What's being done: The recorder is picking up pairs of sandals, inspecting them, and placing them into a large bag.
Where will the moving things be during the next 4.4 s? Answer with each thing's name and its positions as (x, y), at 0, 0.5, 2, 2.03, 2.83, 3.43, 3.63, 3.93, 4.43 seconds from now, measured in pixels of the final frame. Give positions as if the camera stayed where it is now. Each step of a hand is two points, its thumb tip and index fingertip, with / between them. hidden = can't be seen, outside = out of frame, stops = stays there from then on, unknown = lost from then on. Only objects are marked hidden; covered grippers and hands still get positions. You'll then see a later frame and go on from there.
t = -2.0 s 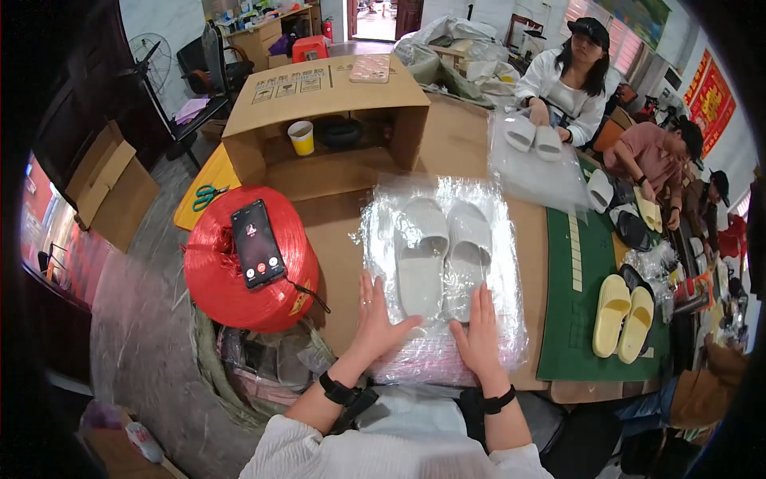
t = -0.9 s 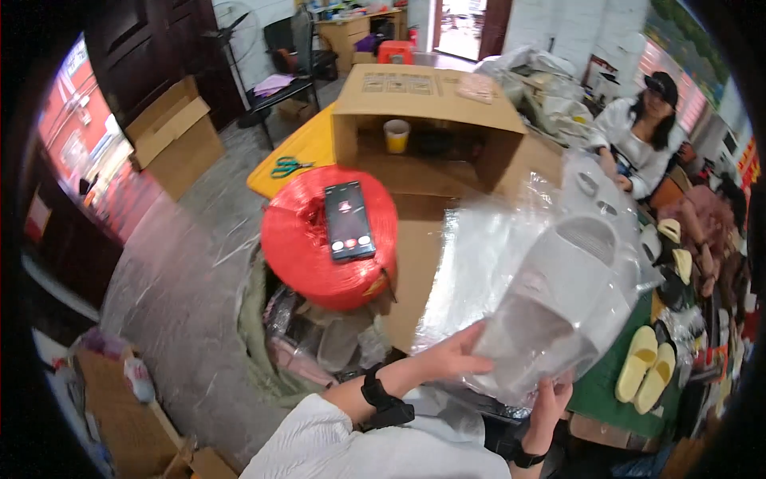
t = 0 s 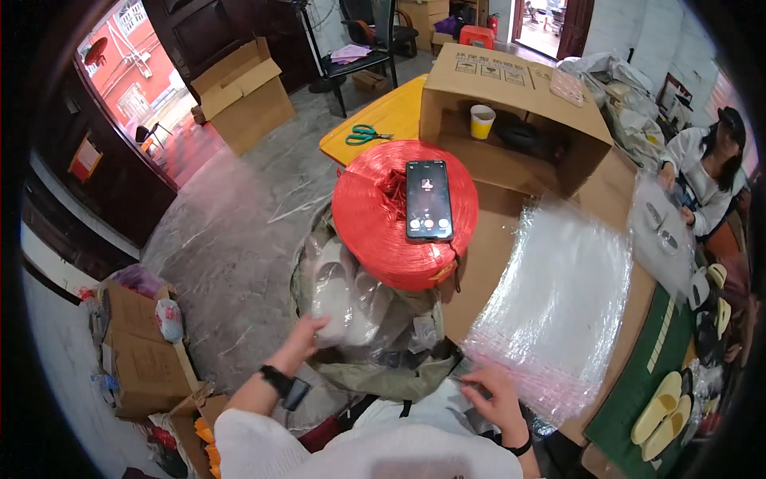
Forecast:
bagged pair of light grey sandals: (349, 299) (392, 302) (366, 309) stops
pair of yellow sandals: (662, 416) (662, 416) (663, 418) (664, 419) (582, 318) (604, 433) (592, 443) (596, 431) (594, 432)
left hand: (329, 318)/(334, 312) (396, 314)/(398, 317) (529, 356)/(542, 324) (528, 357)/(542, 326) (531, 354)/(544, 323) (516, 374)/(543, 323) (514, 371)/(547, 331) (518, 359)/(541, 336) (516, 379)/(543, 354)
right hand: (464, 390)/(467, 380) (488, 390)/(490, 382) (665, 417)/(662, 425) (666, 418)/(662, 424) (583, 320)/(592, 326) (607, 438)/(610, 432) (594, 448)/(600, 441) (597, 436)/(599, 430) (589, 439)/(597, 433)

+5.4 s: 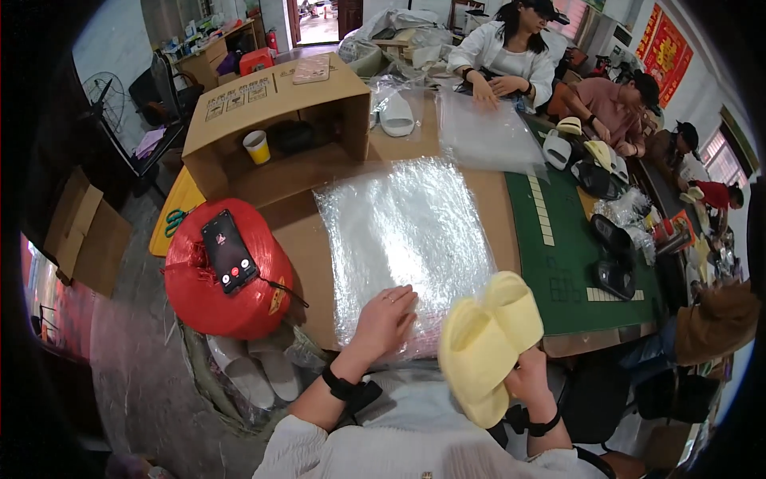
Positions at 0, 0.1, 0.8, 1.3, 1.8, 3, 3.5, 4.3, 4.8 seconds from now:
pair of yellow sandals: (488, 344) (465, 351) (442, 289) (413, 236) (416, 242) (416, 242) (416, 242) (417, 245) (460, 237)
clear plastic bag: (407, 254) (408, 254) (420, 260) (413, 255) (416, 259) (415, 245) (415, 245) (413, 240) (469, 231)
left hand: (415, 314)/(417, 293) (414, 307)/(418, 292) (448, 334)/(463, 316) (391, 323)/(399, 296) (344, 326)/(355, 298) (370, 292)/(364, 274) (407, 306)/(406, 277) (400, 289)/(369, 263) (422, 293)/(410, 263)
right hand: (499, 355)/(502, 332) (483, 365)/(484, 343) (445, 300)/(451, 296) (421, 277)/(427, 253) (512, 318)/(510, 303) (486, 287)/(489, 289) (421, 310)/(426, 275) (443, 296)/(461, 263) (473, 300)/(519, 265)

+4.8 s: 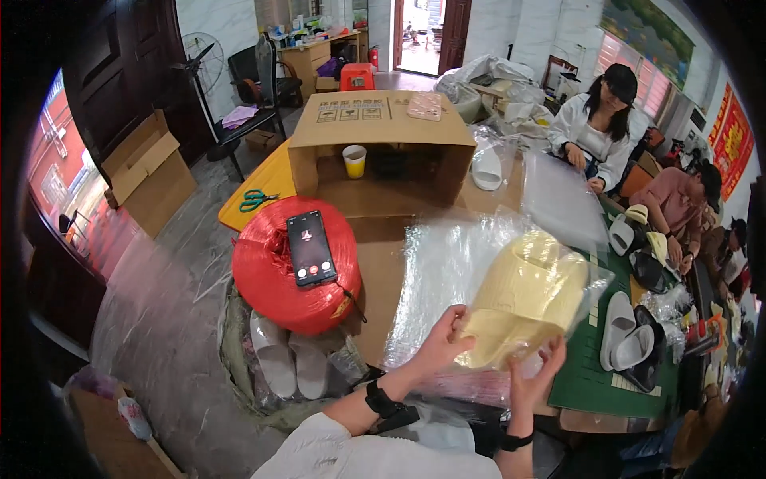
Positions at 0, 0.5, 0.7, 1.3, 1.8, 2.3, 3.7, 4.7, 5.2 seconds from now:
pair of yellow sandals: (524, 299) (533, 341) (506, 359) (254, 384) (309, 355) (307, 365) (301, 365) stops
pair of light grey sandals: (626, 335) (626, 335) (626, 335) (626, 335) (626, 335) (626, 335) (561, 325) (568, 311) (588, 338)
clear plastic bag: (529, 296) (540, 337) (514, 354) (258, 384) (310, 355) (306, 366) stops
left hand: (473, 341)/(470, 311) (463, 379)/(471, 351) (434, 405)/(449, 374) (221, 398)/(230, 385) (312, 371)/(307, 361) (310, 387)/(285, 371) (457, 369)/(463, 338) (461, 367)/(468, 338) (465, 370)/(472, 340)
right hand: (513, 359)/(563, 337) (528, 383)/(540, 381) (500, 380)/(513, 371) (393, 418)/(385, 401) (367, 431)/(358, 427) (377, 440)/(365, 430) (561, 361)/(592, 348) (566, 312)/(577, 313) (595, 337)/(606, 343)

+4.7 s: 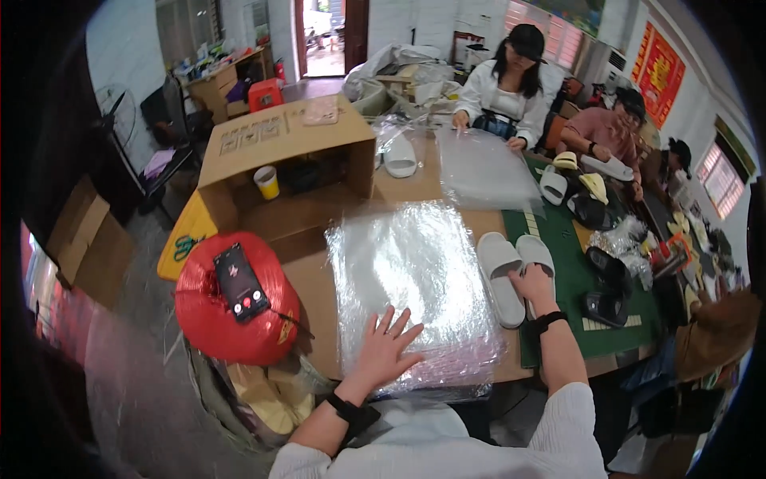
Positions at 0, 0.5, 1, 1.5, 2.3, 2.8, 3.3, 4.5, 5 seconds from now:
pair of light grey sandals: (516, 273) (546, 292) (553, 306) (528, 359) (467, 373) (443, 322) (408, 280) (409, 286) (409, 286)
left hand: (422, 357)/(419, 327) (427, 358)/(424, 327) (425, 362)/(418, 329) (409, 359)/(410, 324) (418, 324)/(422, 303) (455, 359)/(472, 336) (400, 361)/(414, 330) (358, 371)/(361, 357) (354, 330)/(350, 341)
right hand: (514, 274)/(526, 272) (553, 289)/(565, 291) (562, 305)/(561, 313) (533, 363)/(532, 357) (471, 389)/(481, 383) (451, 339)/(456, 338) (412, 317)/(422, 288) (492, 330)/(487, 331) (479, 318)/(484, 314)

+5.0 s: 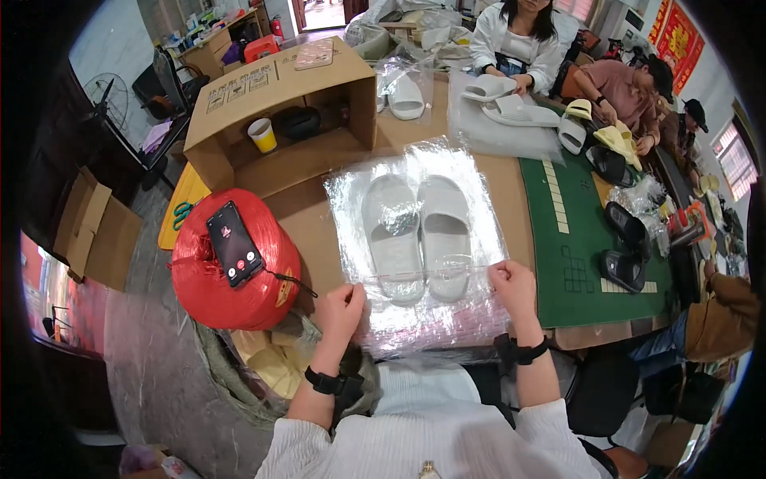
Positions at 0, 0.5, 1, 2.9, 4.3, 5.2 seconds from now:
pair of yellow sandals: (273, 359) (273, 359) (273, 359) (273, 359) (273, 359) (285, 389)
pair of light grey sandals: (416, 236) (416, 236) (415, 234) (465, 265) (232, 344) (223, 355)
clear plastic bag: (273, 359) (273, 359) (273, 359) (273, 359) (273, 359) (285, 389)
clear plastic bag: (416, 234) (415, 233) (415, 233) (475, 258) (233, 344) (223, 355)
left hand: (358, 284)/(355, 296) (354, 290)/(344, 280) (406, 305)/(396, 269) (408, 350)/(406, 315) (233, 364)/(236, 357) (316, 389)/(288, 368)
right hand: (492, 271)/(498, 266) (415, 312)/(412, 280) (440, 299)/(459, 261) (456, 328)/(466, 307) (368, 423)/(359, 421) (363, 422)/(353, 420)

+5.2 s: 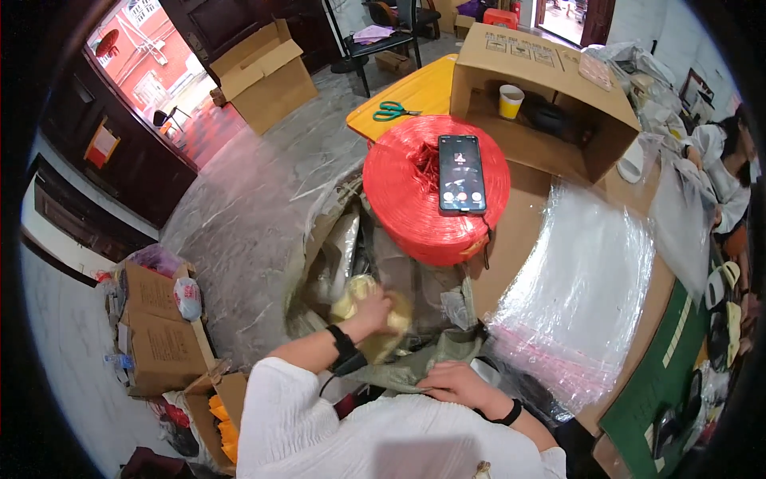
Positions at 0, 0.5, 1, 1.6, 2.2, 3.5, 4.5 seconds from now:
bagged pair of light grey sandals: (401, 275) (395, 275) (415, 295) (415, 295) (415, 295) (415, 295) hidden
pair of yellow sandals: (371, 316) (355, 310) (355, 310) (363, 306) (363, 313) (363, 313) hidden
pair of light grey sandals: (341, 249) (341, 249) (350, 242) (378, 250) (378, 250) (378, 250) hidden
clear plastic bag: (371, 316) (355, 310) (355, 310) (363, 306) (363, 313) (363, 313) hidden
clear plastic bag: (341, 249) (341, 249) (350, 242) (378, 250) (378, 250) (378, 250) hidden
left hand: (394, 334)/(383, 300) (424, 309)/(422, 297) (369, 290)/(382, 273) (398, 333)/(398, 319) (417, 376)/(425, 363) (539, 303)/(535, 261) (540, 324)/(555, 291)
right hand: (427, 395)/(420, 387) (428, 393)/(417, 387) (433, 397)/(423, 390) (435, 403)/(425, 396) (453, 391)/(438, 385) (600, 375)/(625, 363) (649, 403)/(664, 406)

